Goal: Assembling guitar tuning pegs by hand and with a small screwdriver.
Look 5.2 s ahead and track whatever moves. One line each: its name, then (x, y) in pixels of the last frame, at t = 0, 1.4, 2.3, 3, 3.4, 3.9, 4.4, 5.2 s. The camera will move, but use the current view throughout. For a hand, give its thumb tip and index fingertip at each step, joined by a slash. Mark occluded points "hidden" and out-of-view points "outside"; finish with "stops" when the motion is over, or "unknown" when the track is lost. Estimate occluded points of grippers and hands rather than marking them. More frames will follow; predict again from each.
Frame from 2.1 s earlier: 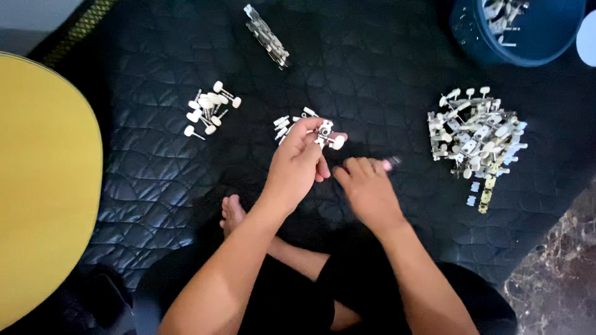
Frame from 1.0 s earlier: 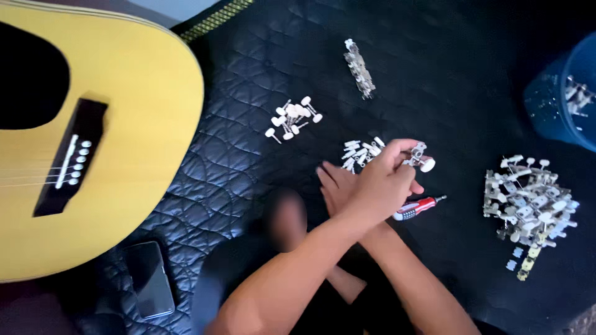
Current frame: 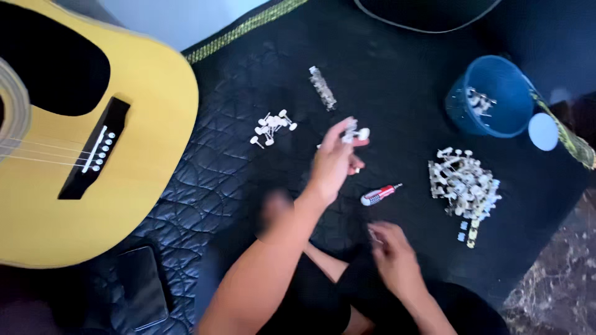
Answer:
metal tuner plate with white knob: (349, 134) (383, 242) (406, 243) (405, 243) (395, 242) (394, 239) (406, 247) (399, 245)
tuning key with white knob: (374, 237) (427, 290) (415, 260) (407, 257) (402, 257) (393, 256) stops
left hand: (351, 144)/(354, 121) (377, 263)/(378, 247) (393, 253)/(400, 251) (394, 251)/(398, 248) (383, 251)/(390, 249) (385, 242)/(386, 247) (393, 247)/(396, 253) (383, 246)/(394, 253)
right hand: (377, 246)/(367, 226) (423, 297)/(432, 278) (416, 269)/(413, 256) (409, 266)/(405, 252) (406, 268)/(399, 254) (405, 269)/(405, 260) (398, 264)/(395, 259) (396, 260)/(391, 256)

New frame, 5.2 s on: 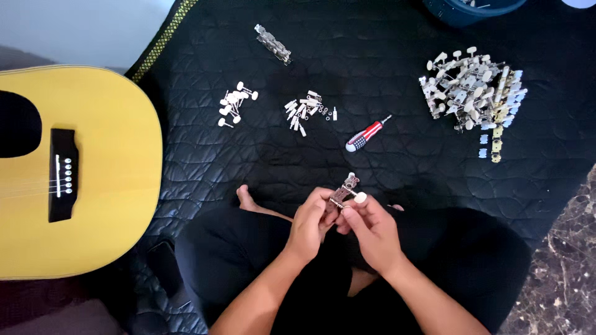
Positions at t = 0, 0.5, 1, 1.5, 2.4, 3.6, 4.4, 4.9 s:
metal tuner plate with white knob: (342, 194) (337, 194) (336, 200) (335, 212) (346, 227) (331, 200) (334, 197) (337, 195)
left hand: (323, 201)/(340, 204) (331, 209)/(341, 217) (327, 208)/(333, 223) (329, 213)/(332, 218) (339, 226)/(333, 223) (315, 198)/(332, 215) (327, 213)/(337, 221) (330, 210)/(340, 215)
right hand: (345, 210)/(341, 208) (342, 215)/(338, 205) (337, 225)/(334, 214) (336, 243)/(339, 216) (337, 234)/(335, 216) (337, 221)/(335, 209) (338, 215)/(330, 207) (342, 219)/(340, 198)

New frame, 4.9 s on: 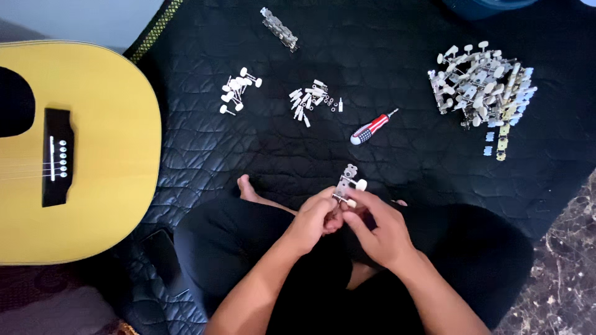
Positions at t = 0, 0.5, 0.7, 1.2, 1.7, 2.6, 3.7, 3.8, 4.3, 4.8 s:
metal tuner plate with white knob: (342, 188) (330, 187) (330, 187) (346, 184) (305, 107) (275, 59) (347, 95) (350, 98) (356, 102) (349, 111)
tuning key with white knob: (347, 201) (335, 195) (335, 195) (354, 198) (371, 159) (276, 109) stops
tuning key with white knob: hidden hidden hidden hidden hidden (248, 90) (374, 118) (368, 119) (354, 118) (342, 124)
left hand: (335, 203)/(345, 209) (323, 189)/(334, 202) (323, 189)/(336, 201) (343, 198)/(346, 207) (308, 128)/(309, 148) (268, 69)/(288, 81) (336, 109)/(353, 117) (339, 110)/(355, 118) (345, 116)/(358, 121) (336, 120)/(348, 124)
right hand: (348, 213)/(346, 191) (350, 217)/(350, 193) (349, 216)/(347, 195) (355, 206)/(353, 196) (365, 165)/(371, 157) (250, 94)/(248, 87) (374, 127)/(375, 116) (369, 128)/(370, 113) (354, 125)/(353, 109) (341, 130)/(336, 114)

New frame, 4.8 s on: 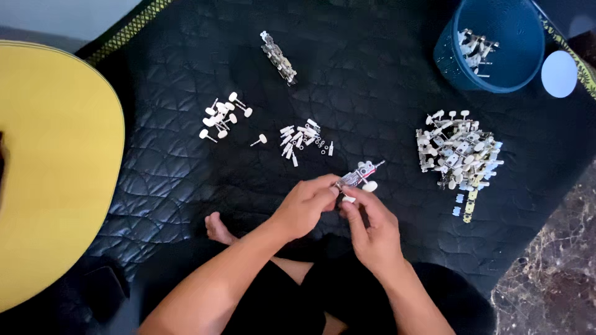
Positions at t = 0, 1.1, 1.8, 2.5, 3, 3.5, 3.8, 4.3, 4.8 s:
metal tuner plate with white knob: (352, 179) (299, 120) (316, 127) (363, 172) (364, 177) (361, 179) (299, 114) (289, 113) (327, 137)
tuning key with white knob: (346, 196) (303, 141) (320, 145) (357, 190) (357, 197) (356, 196) (306, 132) (297, 128) (328, 152)
white plastic string post: (331, 149) (331, 149) (345, 162) (366, 182) (366, 189) hidden hidden hidden hidden
left hand: (337, 187)/(348, 191) (291, 135)/(303, 145) (306, 142)/(315, 143) (345, 183)/(361, 171) (345, 189)/(361, 172) (339, 187)/(356, 171) (295, 135)/(305, 115) (281, 130)/(290, 111) (317, 151)/(327, 130)
right hand: (344, 203)/(341, 185) (330, 185)/(330, 171) (338, 156)/(345, 152) (369, 188)/(372, 180) (361, 186)/(361, 186) (363, 184)/(368, 180) (345, 180)/(344, 169) (321, 158)/(319, 154) (357, 183)/(359, 178)

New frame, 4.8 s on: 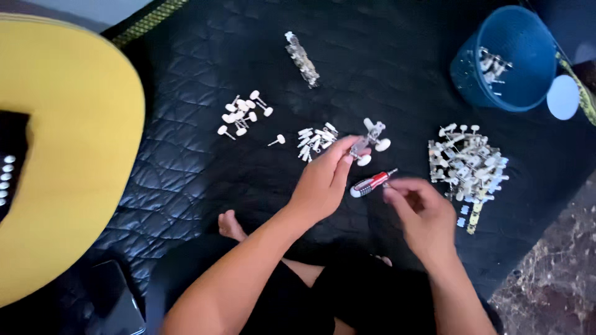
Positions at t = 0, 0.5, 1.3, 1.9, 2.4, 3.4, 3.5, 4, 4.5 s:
metal tuner plate with white knob: (362, 144) (387, 176) (389, 179) (390, 186) (387, 183) (327, 115) (327, 115) (333, 119) (363, 149)
tuning key with white knob: (361, 159) hidden hidden hidden hidden (334, 132) (334, 131) (338, 136) (364, 166)
white plastic string post: hidden (377, 164) (379, 166) (385, 174) hidden hidden hidden hidden hidden
small metal gear: (386, 185) (382, 185) (381, 186) (381, 194) (376, 190) (323, 124) (324, 124) (329, 128) (357, 157)
left hand: (351, 157)/(361, 136) (368, 187)/(381, 169) (369, 190)/(385, 172) (376, 199)/(392, 180) (372, 197)/(386, 180) (319, 133)/(330, 113) (320, 133)/(330, 112) (324, 139)/(337, 118) (350, 164)/(362, 150)
right hand: (383, 191)/(386, 186) (381, 190)/(384, 185) (379, 186)/(418, 175) (376, 198)/(379, 169) (378, 195)/(380, 166) (335, 161)/(331, 154) (326, 158)/(325, 155) (335, 171)/(334, 164) (394, 191)/(393, 185)

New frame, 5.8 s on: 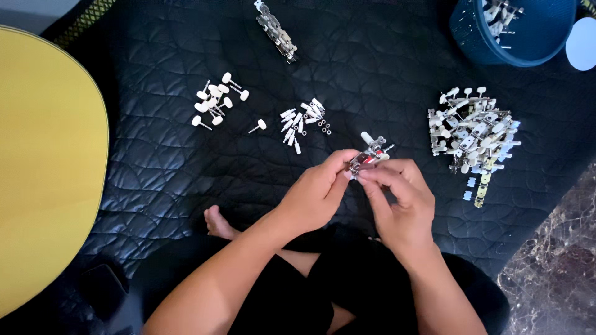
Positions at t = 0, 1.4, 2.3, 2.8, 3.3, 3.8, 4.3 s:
metal tuner plate with white knob: (364, 158) (372, 164) (373, 173) stops
small metal gear: (355, 167) (361, 174) (364, 181) stops
left hand: (347, 173)/(359, 153) (356, 178)/(370, 160) (355, 188)/(372, 171) (357, 184)/(374, 167) (358, 178)/(376, 159) (354, 187)/(372, 162) (354, 183)/(370, 164)
right hand: (362, 176)/(362, 172) (366, 176)/(400, 167) (361, 184)/(363, 155) (370, 180)/(364, 164) (371, 181)/(366, 166) (367, 183)/(383, 155) (370, 184)/(372, 160)

